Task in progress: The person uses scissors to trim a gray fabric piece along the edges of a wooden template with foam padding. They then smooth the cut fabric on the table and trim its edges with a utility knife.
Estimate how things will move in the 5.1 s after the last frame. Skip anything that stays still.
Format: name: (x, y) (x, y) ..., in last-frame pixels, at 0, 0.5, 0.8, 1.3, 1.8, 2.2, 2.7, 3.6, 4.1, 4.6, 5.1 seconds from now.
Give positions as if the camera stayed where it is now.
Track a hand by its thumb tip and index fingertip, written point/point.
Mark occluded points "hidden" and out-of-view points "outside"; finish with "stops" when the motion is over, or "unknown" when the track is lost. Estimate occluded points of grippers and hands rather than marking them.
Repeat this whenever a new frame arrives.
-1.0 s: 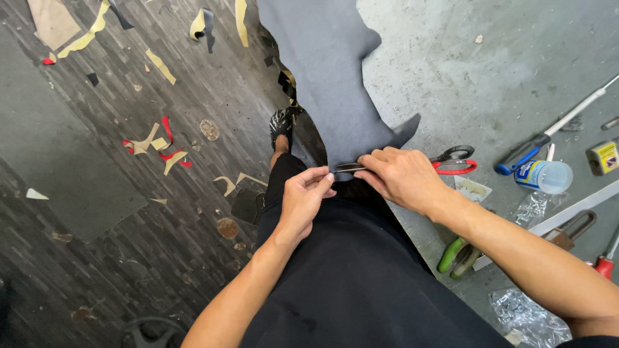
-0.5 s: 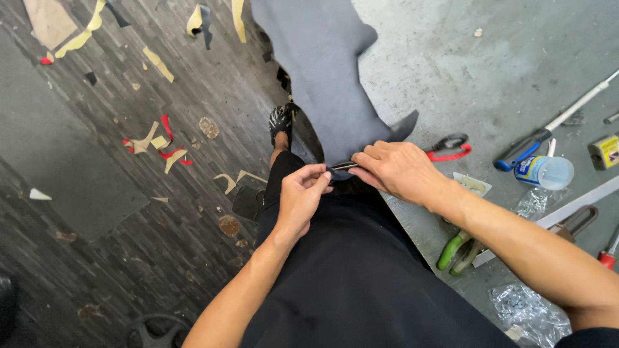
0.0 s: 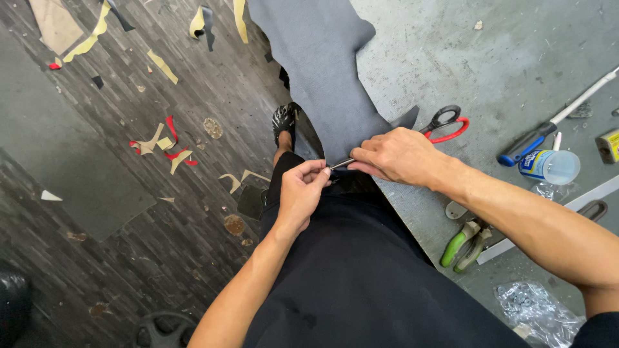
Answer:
scissors with red and black handles: (404, 142) (402, 189) (396, 197) (394, 209) (385, 228) (381, 241) (347, 253) (400, 238) (424, 207) (407, 173) (376, 140)
long gray fabric piece with jagged edges: (314, 58) (305, 40) (292, 27) (275, 4) outside outside (278, 9) outside outside outside outside
left hand: (328, 169)/(330, 162) (329, 175)/(333, 172) (327, 176)/(331, 174) (329, 181)/(333, 180) (331, 180)/(337, 187) (335, 183)/(341, 191) (329, 185)/(320, 191) (344, 157)/(340, 159) (311, 124)/(311, 121) (312, 123)/(314, 112) (317, 121)/(319, 112)
right hand: (352, 170)/(359, 157) (354, 186)/(362, 180) (349, 190)/(356, 182) (351, 194)/(354, 190) (348, 204)/(352, 206) (351, 204)/(354, 204) (348, 214)/(346, 214) (396, 212)/(387, 213) (414, 176)/(405, 179) (378, 145)/(375, 146) (323, 134)/(342, 118)

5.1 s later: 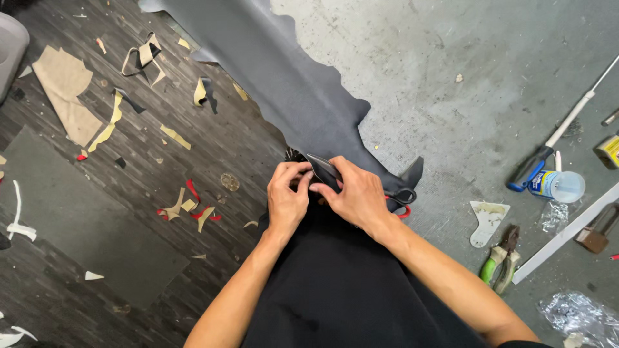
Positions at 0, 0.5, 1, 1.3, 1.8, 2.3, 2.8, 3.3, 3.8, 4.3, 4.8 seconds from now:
scissors with red and black handles: (363, 185) (363, 187) (363, 185) (363, 186) (362, 186) (362, 185) (362, 188) (363, 185) (365, 183) (362, 184) (386, 203)
right hand: (314, 187)/(329, 170) (326, 178)/(330, 170) (325, 176)/(330, 170) (326, 177)/(331, 170) (324, 178)/(329, 170) (324, 178)/(330, 171) (325, 179)/(331, 171) (322, 174)/(334, 169) (322, 172)/(334, 168) (321, 172)/(333, 168) (340, 183)/(351, 185)

